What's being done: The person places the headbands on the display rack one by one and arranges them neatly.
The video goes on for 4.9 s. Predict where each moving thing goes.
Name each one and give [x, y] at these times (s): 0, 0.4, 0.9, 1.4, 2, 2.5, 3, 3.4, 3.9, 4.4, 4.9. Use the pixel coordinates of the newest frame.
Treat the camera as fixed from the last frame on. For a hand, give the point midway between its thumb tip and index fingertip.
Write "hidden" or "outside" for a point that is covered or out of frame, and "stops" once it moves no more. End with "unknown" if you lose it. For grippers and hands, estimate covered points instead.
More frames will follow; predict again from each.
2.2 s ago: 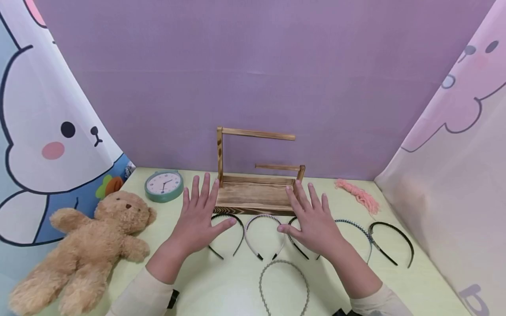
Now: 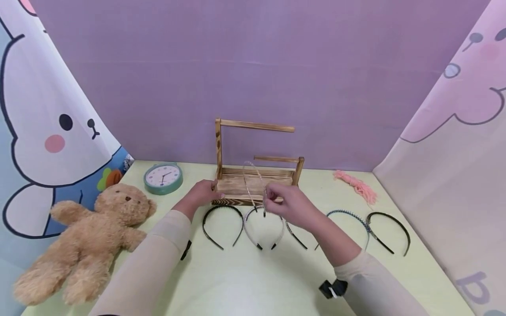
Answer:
thin pearl headband: [255, 186] [260, 167] [290, 168] [298, 172] [303, 170] stops
black rhinestone headband: [389, 232] [389, 232] [389, 232] [389, 232] [389, 232] [389, 232] [385, 228] [383, 225] [356, 192] [315, 178] [266, 168]
right hand: [267, 206] [265, 184] [289, 183] [297, 185] [309, 191] [352, 200] unknown

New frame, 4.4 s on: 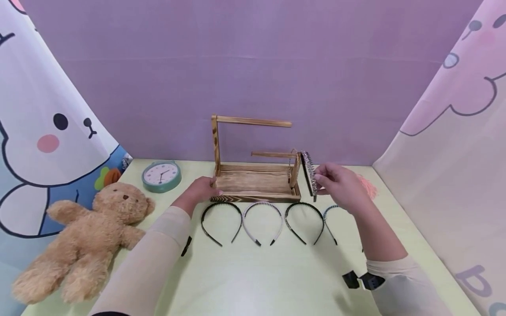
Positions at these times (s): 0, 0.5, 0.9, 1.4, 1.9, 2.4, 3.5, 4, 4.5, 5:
black rhinestone headband: [309, 174] [260, 165] [248, 164] [271, 164] [282, 167] stops
blue headband: [335, 221] [335, 221] [335, 221] [335, 221] [335, 221] [335, 221] [339, 225] [336, 207] [318, 170] [267, 153]
right hand: [314, 178] [271, 174] [256, 173] [275, 171] [286, 173] [290, 177] [326, 215] [327, 197] [318, 173] [272, 166]

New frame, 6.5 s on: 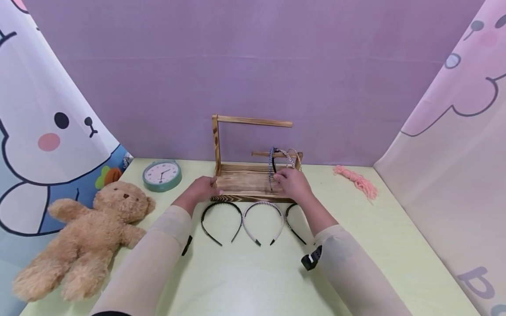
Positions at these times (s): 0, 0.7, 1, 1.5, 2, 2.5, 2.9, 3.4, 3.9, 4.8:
black rhinestone headband: [299, 225] [299, 225] [307, 224] [317, 215] [318, 179] [314, 132] [294, 116] [260, 118] [233, 127] [225, 130]
right hand: [273, 177] [287, 215] [289, 218] [304, 208] [320, 175] [318, 137] [296, 123] [261, 127] [235, 137] [229, 147]

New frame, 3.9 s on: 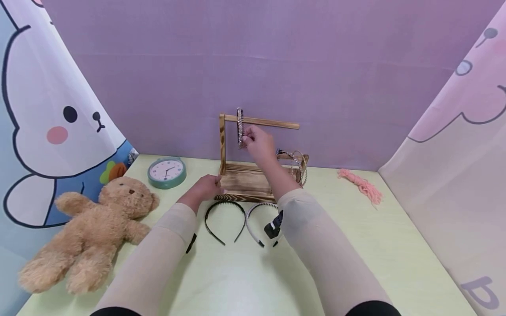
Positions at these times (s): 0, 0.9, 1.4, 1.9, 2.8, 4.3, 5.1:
pale pink headband: [264, 224] [264, 224] [264, 224] [264, 226] [278, 224] [331, 149] [294, 117]
right hand: [241, 137] [235, 147] [244, 186] [249, 216] [264, 218] [336, 155] [296, 131]

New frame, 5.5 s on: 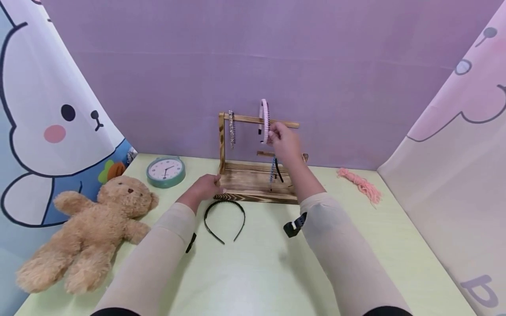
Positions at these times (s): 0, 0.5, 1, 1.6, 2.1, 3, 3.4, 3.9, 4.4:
pale pink headband: [264, 121] [247, 133] stops
black rhinestone headband: [225, 220] [225, 220] [225, 220] [225, 220] [225, 220] [257, 223] [265, 209] [300, 165] [318, 121]
right hand: [267, 133] [248, 142] [248, 144] [241, 169] [234, 205] [240, 232] [252, 204] [299, 164] [315, 130]

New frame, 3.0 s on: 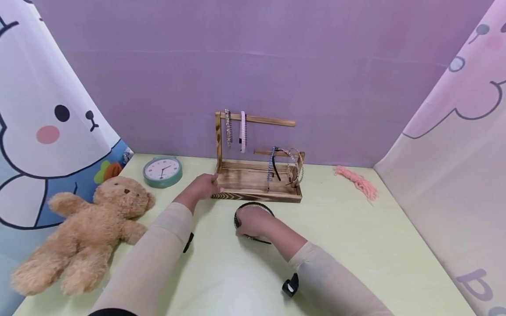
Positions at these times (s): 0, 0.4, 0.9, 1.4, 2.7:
black rhinestone headband: [255, 221] [263, 208] [297, 164] [315, 119] [262, 130]
right hand: [238, 231] [250, 203] [295, 162] [311, 128] [261, 139]

